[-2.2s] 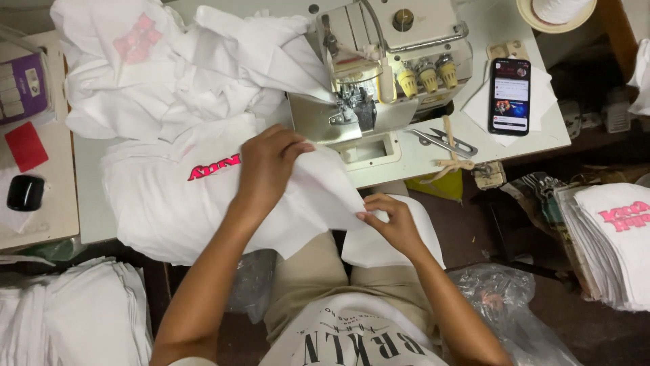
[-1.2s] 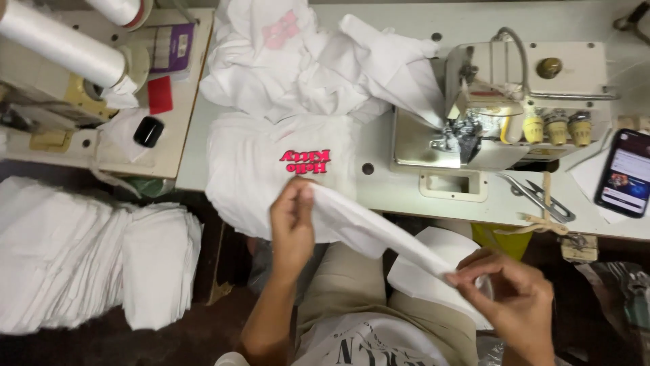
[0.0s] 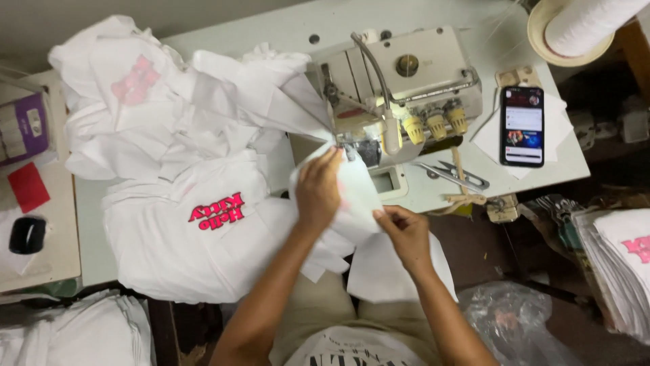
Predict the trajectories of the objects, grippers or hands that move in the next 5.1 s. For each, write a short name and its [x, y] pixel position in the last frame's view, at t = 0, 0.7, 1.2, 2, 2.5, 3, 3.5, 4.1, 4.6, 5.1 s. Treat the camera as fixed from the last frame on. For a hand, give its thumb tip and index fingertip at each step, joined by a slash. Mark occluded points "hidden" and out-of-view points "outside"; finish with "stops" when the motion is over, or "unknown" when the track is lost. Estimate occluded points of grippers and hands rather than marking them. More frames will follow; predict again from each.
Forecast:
white layered fabric with pink print: [330, 203] [294, 188] [291, 167] [279, 149] [256, 95] [283, 140] stops
white Hello Kitty fabric panel: [198, 224] [198, 224] [198, 224] [198, 224] [198, 224] [199, 236] [187, 258] [285, 235] [280, 220] [280, 220]
left hand: [338, 168]/[341, 154] [298, 183]/[296, 161] [339, 161]/[325, 134] [296, 205]/[329, 228] [221, 77]/[214, 63] [250, 179]/[242, 183] [236, 177]/[211, 167] [346, 175]/[337, 150] [362, 298]/[363, 293] [356, 285]/[364, 283]
right hand: [376, 214]/[376, 210] [353, 215]/[354, 215] [363, 205]/[361, 210] [416, 223]/[421, 249] [392, 235]/[399, 261] [278, 251]/[282, 241] [261, 268]/[260, 264] [374, 238]/[375, 237] [409, 265]/[407, 265] [398, 284]/[397, 281]

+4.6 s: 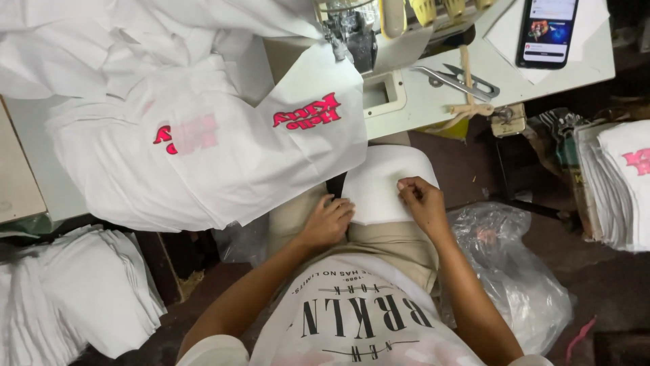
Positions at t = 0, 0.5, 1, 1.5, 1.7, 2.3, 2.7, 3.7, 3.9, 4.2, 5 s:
white Hello Kitty fabric panel: [259, 142] [259, 142] [259, 142] [259, 142] [259, 142] [259, 142] [260, 143] [284, 193] [272, 199] [276, 149] [303, 135]
plain white fabric panel: [386, 183] [386, 183] [396, 186] [400, 184] [402, 192] [296, 184] [291, 144] [303, 187] [287, 201] [305, 172] [320, 129]
left hand: [352, 220]/[353, 216] [346, 207]/[354, 206] [358, 181]/[356, 181] [376, 172]/[379, 167] [346, 171]/[351, 167] [330, 61]/[314, 55] [330, 81]/[318, 79] [197, 185]/[197, 183] [160, 205]/[154, 197] [242, 12]/[250, 16] [345, 78]/[339, 58]
right hand: [401, 186]/[399, 185] [390, 205]/[389, 202] [398, 207]/[394, 199] [431, 196]/[427, 180] [467, 196]/[462, 184] [356, 188]/[354, 183] [345, 146]/[347, 144] [400, 226]/[402, 222] [388, 248]/[392, 242] [375, 208]/[387, 198] [376, 114]/[378, 110]

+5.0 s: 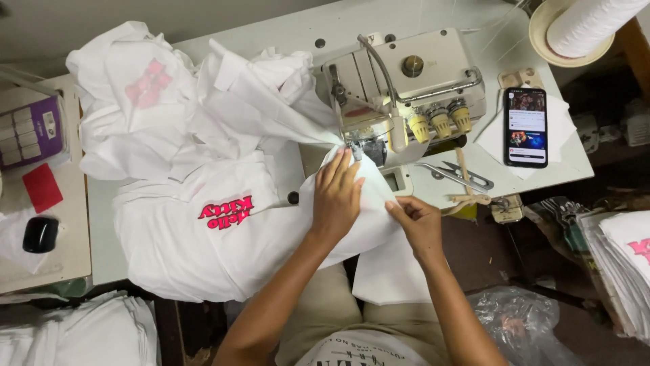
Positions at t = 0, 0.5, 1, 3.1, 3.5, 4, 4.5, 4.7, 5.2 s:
heap of white sewn fabric: [142, 107] [142, 107] [142, 107] hidden [122, 105] [127, 119] [145, 127] stops
white Hello Kitty fabric panel: [325, 219] [320, 197] [295, 182] hidden [290, 128] [279, 100] [294, 123] stops
plain white fabric panel: [340, 213] [330, 202] [311, 190] hidden [297, 148] [298, 116] [309, 133] stops
white Hello Kitty fabric panel: [198, 224] [198, 224] [198, 224] [198, 224] [198, 224] [198, 224] [200, 249] [196, 275] [237, 278]
left hand: [363, 178]/[359, 163] [325, 206]/[296, 185] [349, 186]/[335, 158] unknown
right hand: [388, 205]/[390, 201] [361, 192]/[363, 191] [363, 228]/[364, 228] [384, 180]/[390, 201] [384, 181]/[388, 200] [386, 184]/[389, 202] [296, 241]/[299, 242] [260, 258]/[260, 233] [321, 270]/[314, 263]

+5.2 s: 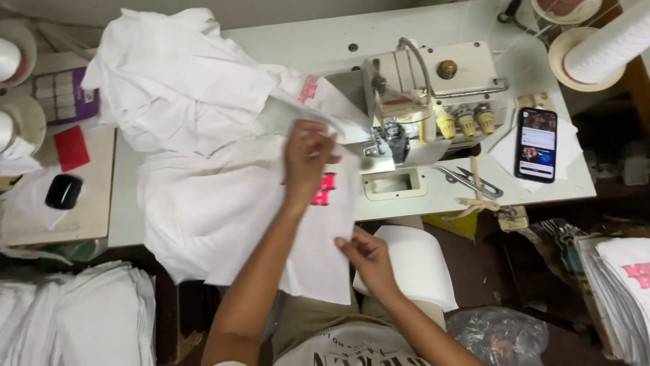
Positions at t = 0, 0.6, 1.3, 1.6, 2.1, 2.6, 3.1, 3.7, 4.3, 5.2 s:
white Hello Kitty fabric panel: [279, 219] [310, 204] [333, 200] [333, 200] [333, 200] [333, 200] [320, 216] [353, 275] [311, 240] [351, 188]
plain white fabric panel: [411, 264] [411, 264] [411, 264] [406, 263] [331, 288] [327, 230] [328, 217] [360, 261] [332, 232] [361, 195]
left hand: [330, 142]/[322, 136] [376, 184]/[371, 166] [368, 282]/[363, 275] [402, 252]/[399, 247] [314, 229]/[318, 228] [382, 153]/[370, 147] [367, 165]/[362, 166] [273, 211]/[274, 208] [245, 155]/[260, 166] [387, 162]/[386, 148]
right hand: [338, 242]/[332, 236] [393, 228]/[395, 224] [405, 278]/[403, 272] [414, 282]/[415, 266] [390, 323]/[388, 320] [384, 227]/[386, 224] [372, 240]/[373, 238] [444, 263]/[442, 261] [417, 289]/[437, 275] [400, 188]/[402, 185]

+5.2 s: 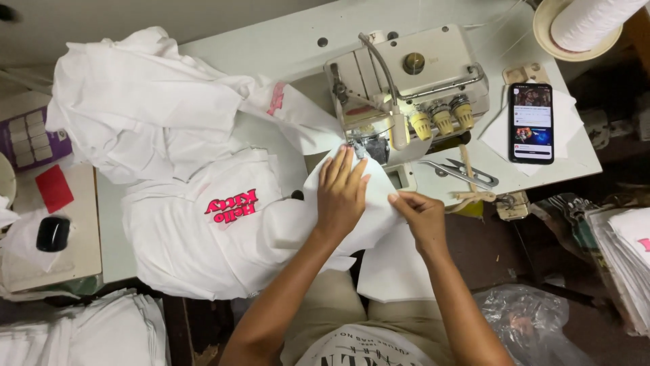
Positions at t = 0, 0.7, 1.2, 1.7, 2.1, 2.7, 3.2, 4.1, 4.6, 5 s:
white Hello Kitty fabric panel: [325, 213] [308, 182] [295, 167] [285, 125] [291, 131] [269, 107] stops
plain white fabric panel: [345, 208] [323, 194] [310, 176] [300, 134] [302, 136] [279, 109] stops
white Hello Kitty fabric panel: [208, 222] [208, 222] [208, 222] [208, 222] [208, 222] [198, 241] [161, 288] [300, 249] stops
left hand: [365, 174]/[362, 159] [269, 200]/[252, 183] [350, 165]/[335, 138] [312, 109]/[294, 86] [276, 180]/[295, 194] [260, 160]/[260, 161] [179, 188]/[186, 192] [359, 219]/[362, 213] [362, 295]/[363, 296] [360, 287]/[365, 286]
right hand: [384, 198]/[387, 193] [364, 202]/[367, 200] [370, 210]/[369, 214] [368, 177]/[367, 194] [394, 230]/[390, 234] [338, 262]/[335, 260] [255, 274]/[255, 272] [408, 274]/[398, 262] unknown

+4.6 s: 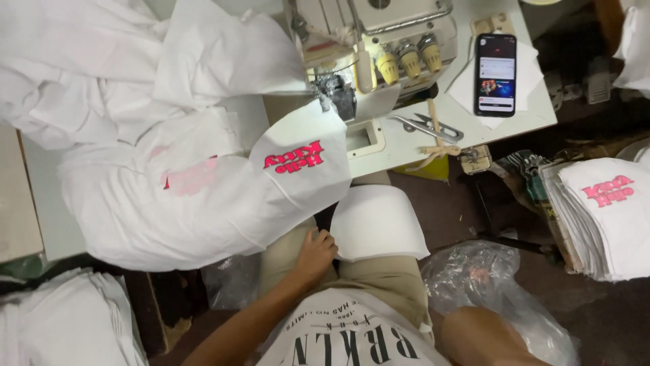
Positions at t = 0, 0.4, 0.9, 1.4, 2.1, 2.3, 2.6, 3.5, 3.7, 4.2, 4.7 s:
white Hello Kitty fabric panel: [249, 188] [249, 188] [249, 188] [249, 188] [260, 184] [247, 196] [250, 274] [280, 157] [289, 155] [291, 135] [270, 124]
plain white fabric panel: [378, 224] [378, 224] [379, 223] [301, 253] [294, 176] [283, 189] [287, 266] [303, 147] [312, 146] [303, 147] [288, 138]
left hand: [333, 250]/[334, 251] [331, 243]/[336, 241] [382, 190]/[377, 188] [245, 198]/[243, 202] [324, 116]/[312, 114] [294, 138]/[291, 140] [150, 222]/[156, 224] [314, 118]/[315, 111] [331, 122]/[329, 105] [280, 108]/[258, 89] [299, 144]/[281, 112]

